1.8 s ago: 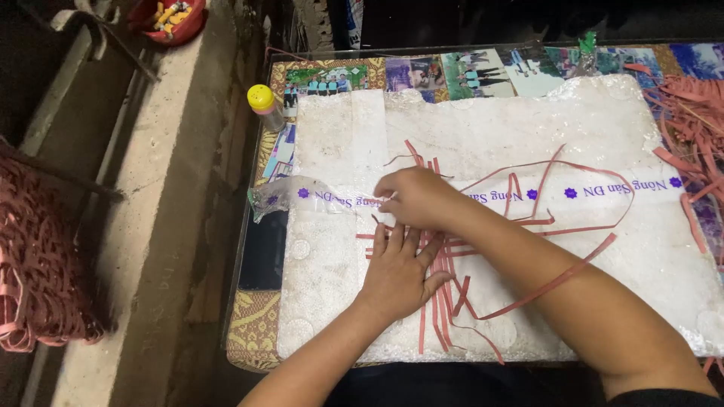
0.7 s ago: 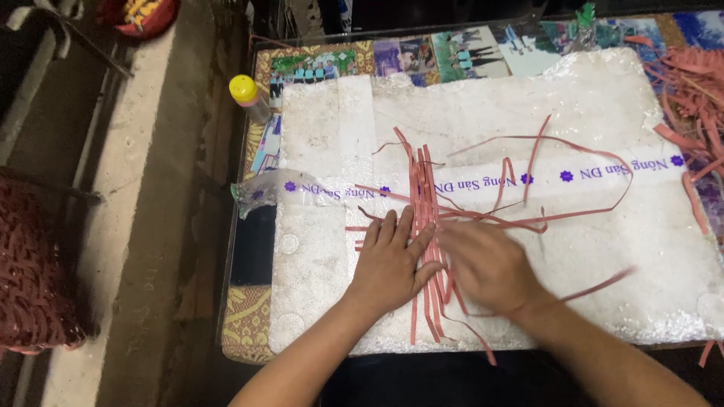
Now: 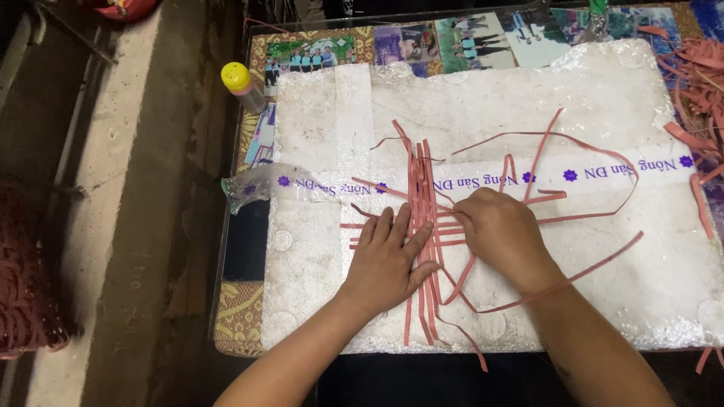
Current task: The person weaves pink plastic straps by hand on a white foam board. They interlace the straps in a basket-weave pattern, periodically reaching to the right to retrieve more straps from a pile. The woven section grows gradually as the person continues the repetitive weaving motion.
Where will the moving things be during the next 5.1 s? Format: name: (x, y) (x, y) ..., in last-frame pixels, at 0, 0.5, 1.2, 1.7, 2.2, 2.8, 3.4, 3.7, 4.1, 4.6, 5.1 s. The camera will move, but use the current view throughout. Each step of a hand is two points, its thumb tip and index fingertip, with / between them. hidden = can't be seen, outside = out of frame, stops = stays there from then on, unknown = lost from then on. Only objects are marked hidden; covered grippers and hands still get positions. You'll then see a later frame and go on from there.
pink plastic strap: (450, 210) (437, 202) (447, 204) (441, 190) (440, 197) (441, 208) (438, 210) (440, 211) stops
left hand: (440, 267)/(430, 225) (441, 267)/(430, 226) (443, 268)/(432, 227) (441, 266)/(431, 227) (445, 267)/(431, 227) (444, 266)/(431, 229) (440, 265)/(425, 225) (439, 265)/(406, 209) (428, 243)/(408, 207) (430, 244)/(407, 211) (432, 245)/(407, 216)
right hand: (462, 212)/(456, 209) (446, 205)/(440, 204) (460, 205)/(453, 203) (455, 191)/(446, 187) (446, 191)/(437, 190) (447, 204)/(438, 205) (444, 205)/(436, 207) (444, 210)/(434, 208) (434, 222)/(434, 209) (437, 224)/(435, 211) (441, 225)/(437, 213)

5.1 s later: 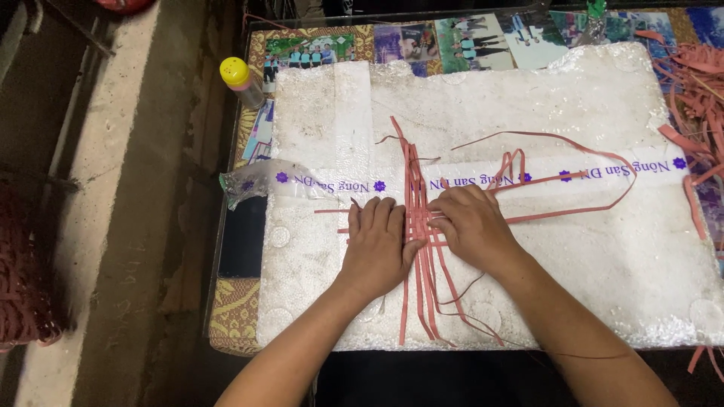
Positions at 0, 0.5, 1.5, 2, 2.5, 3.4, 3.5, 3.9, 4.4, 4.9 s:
woven pink strap lattice: (417, 226) (419, 225) (423, 227) (423, 228) (421, 273) (419, 277) stops
left hand: (425, 240)/(401, 212) (424, 242)/(402, 213) (430, 244)/(407, 214) (428, 248)/(405, 214) (410, 291)/(404, 259) (398, 289)/(401, 277) (399, 289)/(401, 277) (401, 290)/(403, 278) (400, 289)/(404, 271) (399, 302)/(400, 296)
right hand: (435, 220)/(431, 209) (444, 221)/(441, 215) (449, 248)/(436, 237) (453, 234)/(453, 216) (444, 256)/(440, 253) (436, 298)/(434, 289) (435, 298)/(435, 289) (434, 298)/(434, 289) (432, 316)/(433, 287) (432, 297)/(434, 287)

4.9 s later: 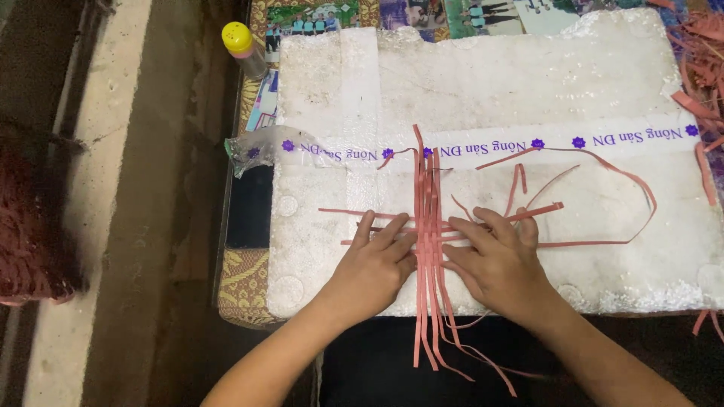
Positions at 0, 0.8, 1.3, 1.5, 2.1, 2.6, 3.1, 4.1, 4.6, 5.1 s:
left hand: (413, 265)/(413, 260) (417, 263)/(420, 261) (416, 261)/(421, 256) (417, 258)/(420, 256) (414, 258)/(423, 255) (419, 245)/(416, 213) (429, 244)/(415, 213) (432, 246)/(415, 226) (432, 249)/(432, 229) (432, 248)/(425, 225)
right hand: (445, 260)/(447, 251) (450, 261)/(445, 257) (452, 260)/(444, 254) (451, 258)/(443, 254) (448, 253)/(449, 235) (447, 257)/(449, 224) stops

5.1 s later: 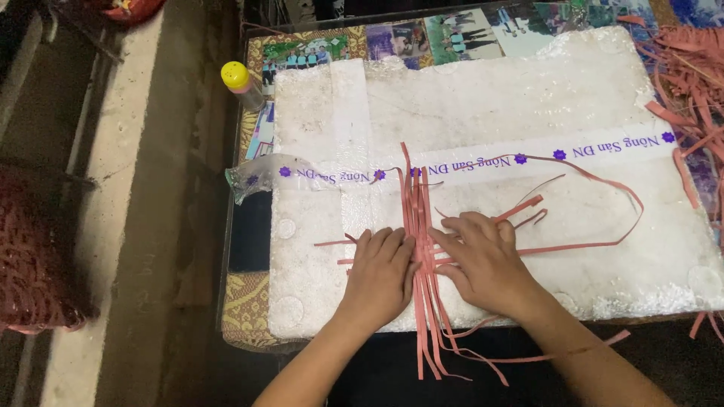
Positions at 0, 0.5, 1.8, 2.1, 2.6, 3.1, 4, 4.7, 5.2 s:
left hand: (420, 263)/(413, 241) (419, 266)/(416, 247) (417, 281)/(417, 252) (418, 281)/(417, 253) (416, 280)/(416, 255) (410, 281)/(414, 256) (407, 282)/(410, 254) stops
right hand: (438, 268)/(432, 238) (436, 268)/(430, 239) (444, 273)/(444, 255) (438, 262)/(431, 231) (438, 260)/(431, 233) (657, 170)/(677, 165) outside outside outside

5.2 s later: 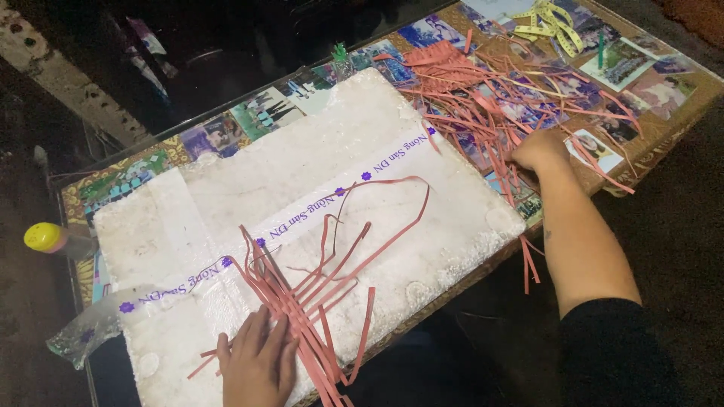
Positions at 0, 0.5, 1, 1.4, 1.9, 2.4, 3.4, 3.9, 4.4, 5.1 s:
woven pink strap lattice: (294, 317) (295, 317) (294, 315) (296, 315) (295, 316) (292, 317) (289, 318) stops
pink plastic strap: hidden (511, 175) (532, 108) (540, 58) (563, 77) (567, 55) (456, 115) hidden hidden (417, 306)
left hand: (294, 344)/(286, 319) (295, 344)/(286, 318) (295, 344)/(287, 319) (296, 344)/(287, 319) (296, 344)/(287, 319) (293, 346)/(286, 320) (293, 345)/(283, 319) (293, 350)/(288, 327) (287, 346)/(288, 325) (301, 338)/(301, 315)
right hand: (502, 156)/(529, 159) (507, 148)/(514, 159) (527, 94)/(528, 90) (546, 49)/(544, 44) (592, 11)/(595, 11) outside (471, 90)/(464, 84) unknown

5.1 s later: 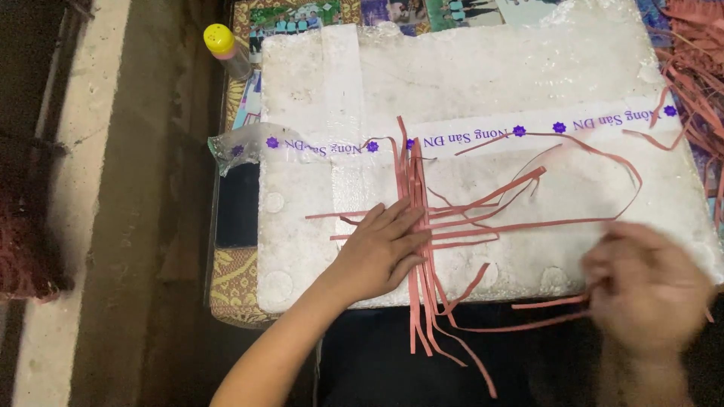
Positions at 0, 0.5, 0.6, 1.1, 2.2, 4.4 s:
woven pink strap lattice: (419, 232) (423, 229) (423, 229) (423, 229) (423, 229) (464, 226)
pink plastic strap: (583, 298) (593, 210) (592, 209) (509, 263) (506, 210) hidden
left hand: (425, 257)/(431, 235) (475, 259)/(491, 236) (485, 255)/(502, 245) (418, 197)/(438, 189) (497, 211)/(505, 202) (477, 273)/(477, 236)
right hand: (626, 236)/(622, 227) (675, 225)/(717, 213) (646, 229)/(682, 225) (599, 274)/(546, 253) (499, 214)/(484, 208) unknown

